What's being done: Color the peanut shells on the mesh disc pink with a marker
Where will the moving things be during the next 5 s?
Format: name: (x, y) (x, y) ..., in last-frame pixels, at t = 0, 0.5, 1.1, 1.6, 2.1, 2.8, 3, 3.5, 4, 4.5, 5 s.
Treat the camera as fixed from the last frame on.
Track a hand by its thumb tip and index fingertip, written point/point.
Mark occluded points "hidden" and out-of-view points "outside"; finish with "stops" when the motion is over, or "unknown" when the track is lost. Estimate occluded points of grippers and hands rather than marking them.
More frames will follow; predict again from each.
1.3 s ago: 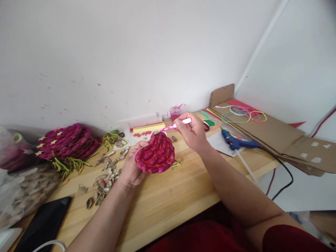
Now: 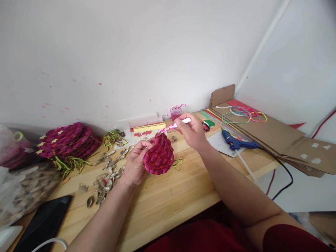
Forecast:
left hand: (156, 147)/(151, 149) (156, 146)/(151, 148) (155, 146)/(151, 149) (153, 147)/(149, 148) (151, 146)/(148, 147) stops

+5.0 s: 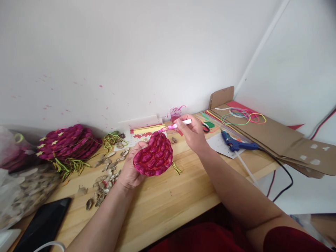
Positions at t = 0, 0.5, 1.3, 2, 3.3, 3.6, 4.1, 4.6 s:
white and pink marker: (175, 126) (175, 126) (171, 132) (174, 129) (172, 131) (182, 116) (178, 109) (179, 108)
right hand: (175, 120)/(177, 124) (175, 120)/(178, 125) (169, 131)/(168, 132) (173, 125)/(174, 130) (171, 128)/(173, 132) (184, 111)/(186, 115) (175, 107)/(178, 109) (178, 104)/(180, 106)

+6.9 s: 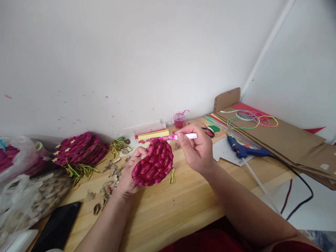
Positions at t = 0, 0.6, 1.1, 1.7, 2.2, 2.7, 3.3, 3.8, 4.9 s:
magenta peanut shell disc: (154, 164) (154, 163) (159, 162) (159, 162) (160, 161) (160, 160) (163, 159) (164, 160) (161, 163)
white and pink marker: (178, 137) (177, 139) (182, 133) (182, 133) (182, 133) (184, 133) (182, 133) (180, 135) (192, 109)
left hand: (148, 155)/(144, 158) (148, 154)/(145, 157) (155, 157)/(152, 159) (154, 157)/(154, 160) (155, 160)/(155, 162) (156, 160)/(156, 162) (156, 160)/(156, 161) (159, 161)/(159, 164) (158, 157)/(158, 159)
right hand: (179, 135)/(178, 137) (177, 138)/(176, 140) (184, 128)/(183, 134) (183, 130)/(183, 134) (181, 130)/(182, 134) (182, 130)/(184, 134) (184, 128)/(185, 134) (180, 128)/(183, 135) (190, 103)/(194, 110)

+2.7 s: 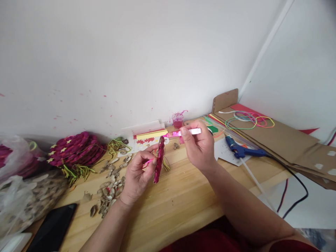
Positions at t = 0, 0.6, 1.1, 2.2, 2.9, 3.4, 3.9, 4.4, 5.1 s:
white and pink marker: (183, 133) (181, 133) (179, 135) (191, 109) (179, 114) (185, 110) (180, 132) (178, 135) (179, 135)
right hand: (181, 130)/(183, 134) (183, 127)/(184, 134) (179, 128)/(182, 135) (188, 103)/(193, 110) (175, 113)/(179, 115) (184, 102)/(187, 109) (179, 127)/(183, 131) (176, 131)/(180, 135) (177, 129)/(181, 134)

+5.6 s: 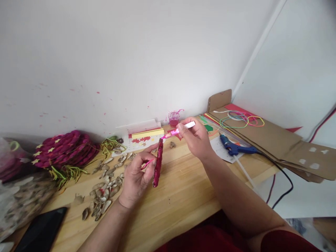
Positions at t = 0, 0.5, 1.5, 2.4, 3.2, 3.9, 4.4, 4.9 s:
magenta peanut shell disc: (158, 163) (158, 164) (146, 168) (145, 169) (141, 168) (157, 159) (161, 163) (162, 164)
left hand: (153, 161)/(155, 162) (154, 162)/(155, 162) (141, 161)/(140, 157) (139, 161)/(138, 157) (136, 155)/(138, 150) (154, 154)/(152, 157) (158, 161)/(155, 165) (159, 162)/(156, 166)

